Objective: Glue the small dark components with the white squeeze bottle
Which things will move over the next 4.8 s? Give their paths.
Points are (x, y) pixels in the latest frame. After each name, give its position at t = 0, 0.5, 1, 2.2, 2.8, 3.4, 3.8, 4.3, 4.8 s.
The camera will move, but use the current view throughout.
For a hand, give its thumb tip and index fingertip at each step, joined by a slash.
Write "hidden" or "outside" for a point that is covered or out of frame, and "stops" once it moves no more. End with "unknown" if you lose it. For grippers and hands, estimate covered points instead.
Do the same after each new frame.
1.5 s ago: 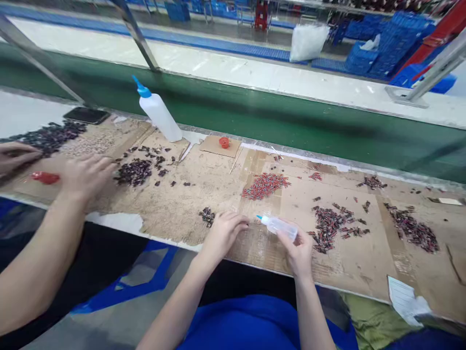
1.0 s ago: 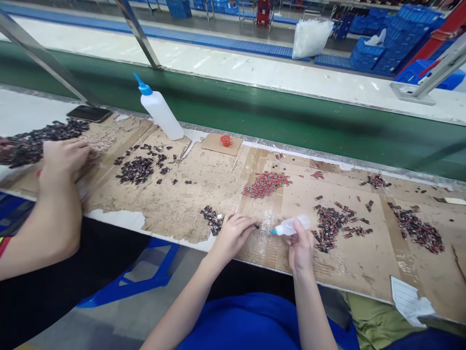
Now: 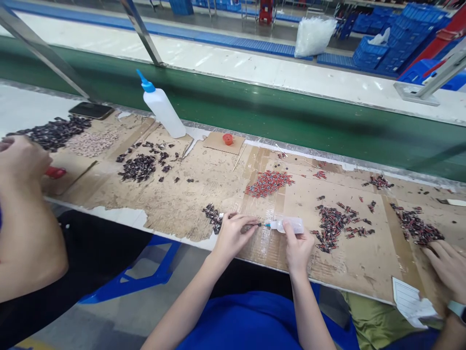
small white squeeze bottle with blue tip: (286, 225) (285, 224) (287, 205) (292, 207) stops
small dark component: (260, 225) (260, 224) (249, 218) (257, 213) (262, 219) (266, 220) stops
left hand: (256, 225)/(258, 222) (256, 225)/(258, 223) (245, 218)/(252, 218) (254, 215)/(258, 214) (259, 222)/(263, 219) (263, 226)/(267, 224) stops
right hand: (284, 221)/(282, 226) (284, 220)/(282, 225) (282, 200)/(283, 196) (267, 204)/(269, 208) (264, 217)/(267, 219) (266, 220)/(269, 221) (267, 221)/(269, 224) (271, 225)/(268, 223) (268, 228)/(265, 225)

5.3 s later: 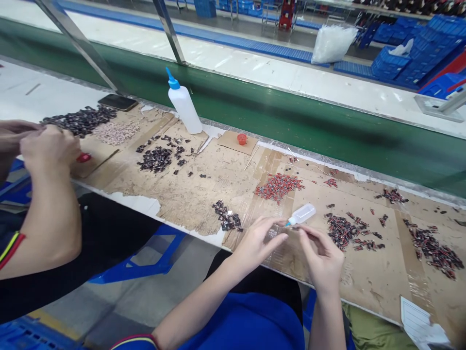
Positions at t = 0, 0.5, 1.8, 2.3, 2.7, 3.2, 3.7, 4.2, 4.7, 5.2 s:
small white squeeze bottle with blue tip: (302, 214) (301, 214) (289, 224) (289, 224) (288, 224) (288, 224) (303, 214) stops
small dark component: hidden hidden (261, 225) (261, 225) (261, 225) (261, 225) (256, 219) (256, 216) (258, 215) (264, 215)
left hand: (283, 234)/(287, 223) (232, 216)/(243, 220) (257, 226)/(261, 223) (257, 226)/(260, 223) (257, 226)/(260, 223) (257, 226)/(260, 223) (252, 220)/(259, 219) (252, 217)/(259, 215) (254, 217)/(260, 216) (261, 218)/(264, 215)
right hand: (302, 232)/(299, 228) (293, 206)/(312, 206) (280, 217)/(280, 224) (281, 216)/(281, 224) (280, 217)/(280, 223) (281, 217)/(281, 223) (298, 206)/(304, 204) (283, 198)/(281, 200) (284, 200)/(280, 201) (267, 212)/(265, 211)

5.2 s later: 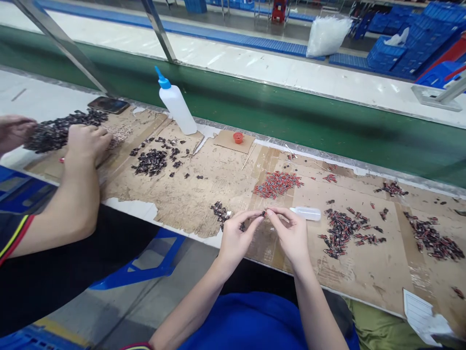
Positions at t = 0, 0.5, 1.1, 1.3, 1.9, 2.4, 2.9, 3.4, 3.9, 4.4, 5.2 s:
small white squeeze bottle with blue tip: (306, 213) (306, 213) (306, 213) (306, 213) (306, 213) (306, 224) (295, 224) (290, 224) (294, 223) (291, 223) (306, 211)
small dark component: (264, 214) (265, 217) (270, 226) (273, 229) hidden hidden hidden hidden hidden hidden hidden
tiny red component: (266, 212) (267, 217) (272, 226) (276, 229) hidden hidden hidden hidden hidden hidden hidden
left hand: (261, 217)/(264, 215) (264, 222)/(267, 220) (268, 229)/(272, 230) (272, 232)/(276, 233) (242, 214)/(249, 215) (260, 224)/(266, 225) (260, 226)/(263, 220) (261, 227)/(262, 221) (261, 227)/(263, 221) (260, 227)/(262, 222) (256, 218)/(262, 217)
right hand: (267, 212)/(265, 210) (266, 219)/(265, 218) (275, 230)/(271, 220) (276, 232)/(273, 224) (304, 219)/(309, 203) (295, 225)/(297, 219) (287, 218)/(288, 225) (282, 220)/(283, 225) (287, 218)/(287, 224) (285, 219)/(285, 224) (274, 193)/(273, 194)

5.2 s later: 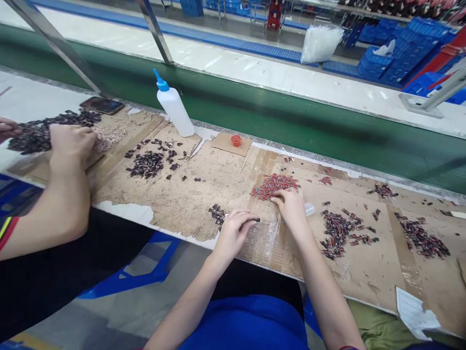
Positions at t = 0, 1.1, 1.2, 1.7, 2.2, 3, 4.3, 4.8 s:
small white squeeze bottle with blue tip: (308, 209) (308, 209) (308, 209) (308, 209) (308, 209) (311, 218) (290, 222) (289, 222)
small dark component: (258, 220) (263, 220) (265, 221) (269, 226) hidden hidden hidden hidden
left hand: (254, 220)/(260, 219) (262, 222)/(266, 221) (264, 223)/(267, 222) (267, 227)/(271, 225) (242, 220)/(245, 215) (259, 223)/(261, 225) (256, 227)/(259, 223) (256, 227)/(260, 224)
right hand: (272, 195)/(271, 196) (266, 220)/(263, 221) (267, 221)/(265, 221) (271, 228)/(268, 227) (328, 217)/(331, 216) (308, 211)/(303, 218) (285, 218)/(285, 225) (282, 218)/(283, 225)

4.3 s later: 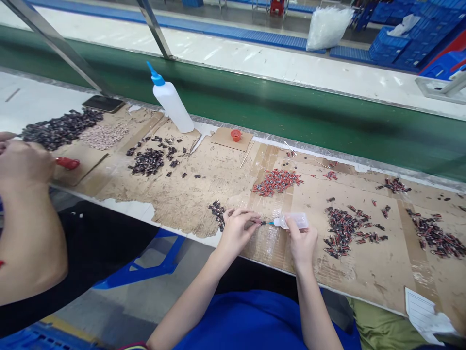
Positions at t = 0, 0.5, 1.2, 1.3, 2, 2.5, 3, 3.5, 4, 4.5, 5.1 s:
small white squeeze bottle with blue tip: (291, 221) (289, 221) (306, 213) stops
small dark component: (263, 223) (263, 223) (263, 222) (262, 223) (259, 214) (262, 217) (264, 221) (265, 221) (265, 221) (266, 224) (269, 227)
tiny red component: hidden hidden hidden hidden (265, 215) (266, 218) (265, 221) (266, 221) (267, 221) (269, 224) (271, 227)
left hand: (257, 225)/(261, 221) (258, 224)/(262, 221) (260, 222)/(265, 225) (258, 221)/(263, 223) (254, 214)/(262, 214) (257, 217)/(263, 217) (259, 219)/(265, 220) (261, 220)/(268, 221) (263, 223)/(267, 220) (263, 226)/(269, 222) (266, 226)/(270, 227)
right hand: (287, 215)/(287, 222) (284, 216)/(285, 223) (279, 193)/(282, 197) (271, 193)/(274, 195) (267, 214)/(262, 204) (271, 220)/(261, 219) (267, 222)/(260, 221) (268, 223)/(260, 221) (269, 222)/(262, 222) (272, 226)/(263, 222) (272, 229)/(268, 229)

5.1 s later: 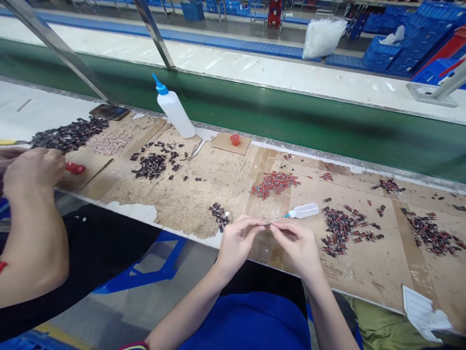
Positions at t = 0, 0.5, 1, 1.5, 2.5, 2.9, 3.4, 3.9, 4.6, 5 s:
small white squeeze bottle with blue tip: (304, 210) (304, 210) (304, 210) (303, 213) (291, 219) (280, 218) (279, 216) (277, 216) (295, 213) (295, 213)
small dark component: (267, 226) (276, 227) hidden hidden hidden hidden hidden hidden hidden hidden
small dark component: hidden hidden hidden hidden (256, 219) (256, 219) (256, 220) (256, 219) (252, 215) (249, 213)
left hand: (264, 225)/(268, 226) (274, 229)/(278, 228) (236, 225)/(239, 225) (241, 216)/(246, 213) (253, 220)/(255, 219) (254, 220)/(256, 220) (253, 220)/(255, 221) (254, 220)/(255, 221) (249, 215)/(251, 216) (246, 214)/(250, 214)
right hand: (270, 228)/(266, 228) (277, 231)/(274, 227) (324, 211)/(332, 209) (302, 206)/(307, 201) (289, 213)/(289, 222) (277, 213)/(276, 221) (277, 213)/(275, 220) (275, 213)/(274, 222) (301, 210)/(318, 204) (259, 196)/(256, 197)

